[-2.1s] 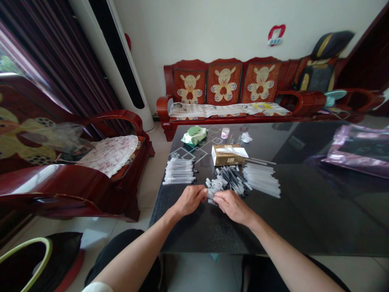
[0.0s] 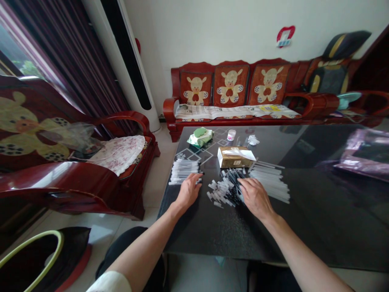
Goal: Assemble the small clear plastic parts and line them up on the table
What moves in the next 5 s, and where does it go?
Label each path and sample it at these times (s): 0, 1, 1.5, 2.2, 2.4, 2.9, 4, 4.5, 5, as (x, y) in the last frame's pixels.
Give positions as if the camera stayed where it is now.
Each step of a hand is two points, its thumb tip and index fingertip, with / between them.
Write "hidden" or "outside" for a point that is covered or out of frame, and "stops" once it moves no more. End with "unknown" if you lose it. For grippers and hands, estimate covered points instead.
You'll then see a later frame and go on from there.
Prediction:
translucent pen barrel: (185, 182) (206, 194) (208, 185) (203, 186) (203, 186) (199, 182) (203, 185) (186, 173) (197, 182)
black-tipped pen refill: hidden hidden hidden hidden hidden hidden (219, 196) (226, 186) (246, 187)
left hand: (199, 185)/(204, 176) (215, 199)/(216, 200) (206, 183)/(209, 185) (204, 180)/(205, 184) (204, 180)/(205, 185) (199, 176)/(199, 181) (205, 181)/(206, 186) (187, 169)/(188, 173) (199, 177)/(198, 181)
right hand: (242, 185)/(236, 180) (221, 199)/(223, 210) (221, 192)/(220, 200) (217, 194)/(217, 205) (217, 195)/(217, 205) (218, 198)/(220, 204) (221, 197)/(223, 208) (236, 194)/(237, 200) (251, 187)/(253, 193)

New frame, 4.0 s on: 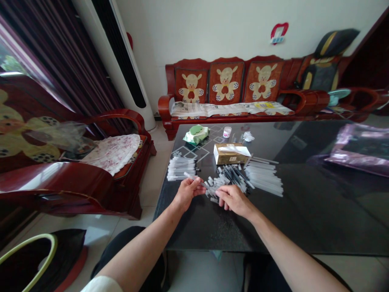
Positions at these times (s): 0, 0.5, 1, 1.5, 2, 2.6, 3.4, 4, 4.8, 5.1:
translucent pen barrel: (199, 182) (182, 170) (193, 179) (207, 188) (208, 189) (216, 195) stops
black-tipped pen refill: (215, 191) (222, 182) (242, 182) hidden hidden hidden hidden hidden hidden hidden
left hand: (202, 178)/(203, 183) (183, 166)/(184, 170) (195, 174)/(195, 178) (206, 183)/(207, 185) (200, 175)/(200, 178) (212, 189)/(211, 194) (211, 186)/(213, 192) (210, 187)/(206, 197) (210, 190)/(213, 191) (210, 190)/(208, 198)
right hand: (217, 192)/(220, 204) (232, 189)/(233, 195) (246, 183)/(248, 188) (218, 192)/(220, 202) (216, 198)/(218, 204) (215, 197)/(215, 205) (214, 196)/(220, 207) (215, 194)/(216, 205) stops

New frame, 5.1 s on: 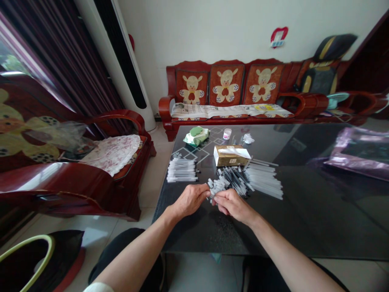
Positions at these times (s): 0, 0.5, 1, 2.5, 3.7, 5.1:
left hand: (210, 192)/(208, 200) (209, 189)/(201, 201) (212, 193)/(208, 201) (211, 192)/(201, 202) stops

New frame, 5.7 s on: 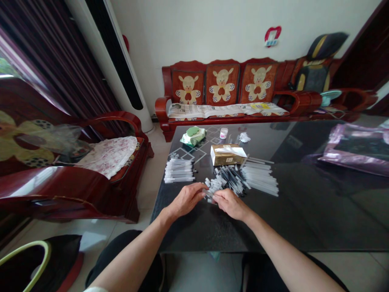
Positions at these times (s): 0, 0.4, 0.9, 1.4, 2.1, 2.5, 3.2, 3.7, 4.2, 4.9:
translucent pen barrel: (213, 193) (214, 197) (229, 187) (250, 175) (258, 172) hidden hidden hidden hidden hidden
translucent pen barrel: hidden hidden hidden hidden hidden hidden hidden (181, 179) (182, 183) (181, 190)
left hand: (206, 193)/(209, 192) (208, 194)/(207, 202) (199, 182)/(198, 192) (203, 191)/(202, 194) (202, 193)/(203, 194) (202, 192)/(203, 193) (203, 187)/(206, 186) (184, 182)/(187, 180) (185, 184)/(188, 183) (188, 189)/(190, 190)
right hand: (213, 196)/(216, 207) (212, 198)/(213, 208) (227, 188)/(230, 197) (245, 175)/(240, 174) (258, 175)/(252, 172) (246, 175)/(243, 169) (242, 175)/(239, 167) (230, 184)/(225, 174) (228, 184)/(222, 175) (224, 186)/(217, 177)

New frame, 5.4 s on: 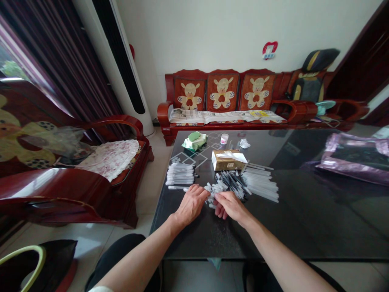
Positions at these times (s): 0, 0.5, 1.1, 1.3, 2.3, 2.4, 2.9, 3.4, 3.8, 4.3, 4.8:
translucent pen barrel: (199, 191) (207, 179) (201, 186) (201, 186) (201, 187) (201, 187) (200, 186) (200, 186) (200, 186) (199, 184) (194, 181)
black-tipped pen refill: hidden hidden hidden hidden hidden hidden hidden hidden hidden (214, 195) (222, 190)
left hand: (208, 197)/(210, 198) (194, 178)/(196, 178) (197, 178)/(198, 182) (196, 178)/(198, 182) (197, 178)/(199, 183) (197, 178)/(198, 182) (197, 178)/(198, 182) (197, 178)/(198, 182) (197, 177)/(198, 182) (194, 176)/(195, 180) (189, 174)/(191, 178)
right hand: (213, 193)/(214, 206) (218, 190)/(218, 197) (214, 192)/(214, 204) (214, 194)/(214, 204) (213, 196)/(215, 201) (214, 192)/(213, 202) (215, 192)/(213, 202) (215, 192)/(213, 202) (214, 193)/(213, 202) (215, 199)/(218, 201) (227, 189)/(228, 194)

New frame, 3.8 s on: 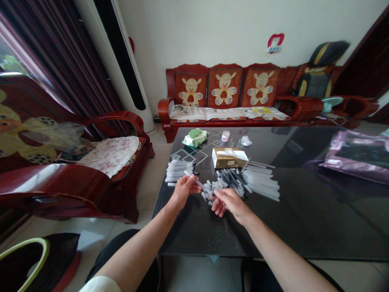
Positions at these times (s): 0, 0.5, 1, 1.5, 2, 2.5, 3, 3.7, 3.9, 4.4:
translucent pen barrel: (199, 184) (198, 181) (193, 179) (195, 180) (196, 181) (200, 185) (185, 173) (188, 176) stops
black-tipped pen refill: hidden (213, 194) (222, 188) (222, 192) (219, 189) (215, 195) (235, 187) (237, 186) (236, 185) (234, 182)
left hand: (196, 175)/(197, 180) (193, 174)/(195, 178) (189, 172)/(190, 176) (191, 173)/(192, 177) (192, 174)/(193, 178) (197, 177)/(197, 181) (179, 167)/(181, 170) (184, 168)/(185, 172) stops
right hand: (214, 191)/(212, 200) (214, 197)/(217, 199) (227, 188)/(227, 193) (224, 195)/(223, 198) (220, 190)/(223, 200) (217, 197)/(217, 203) (239, 188)/(237, 192) (241, 187)/(239, 191) (241, 187)/(239, 191) (237, 183)/(238, 187)

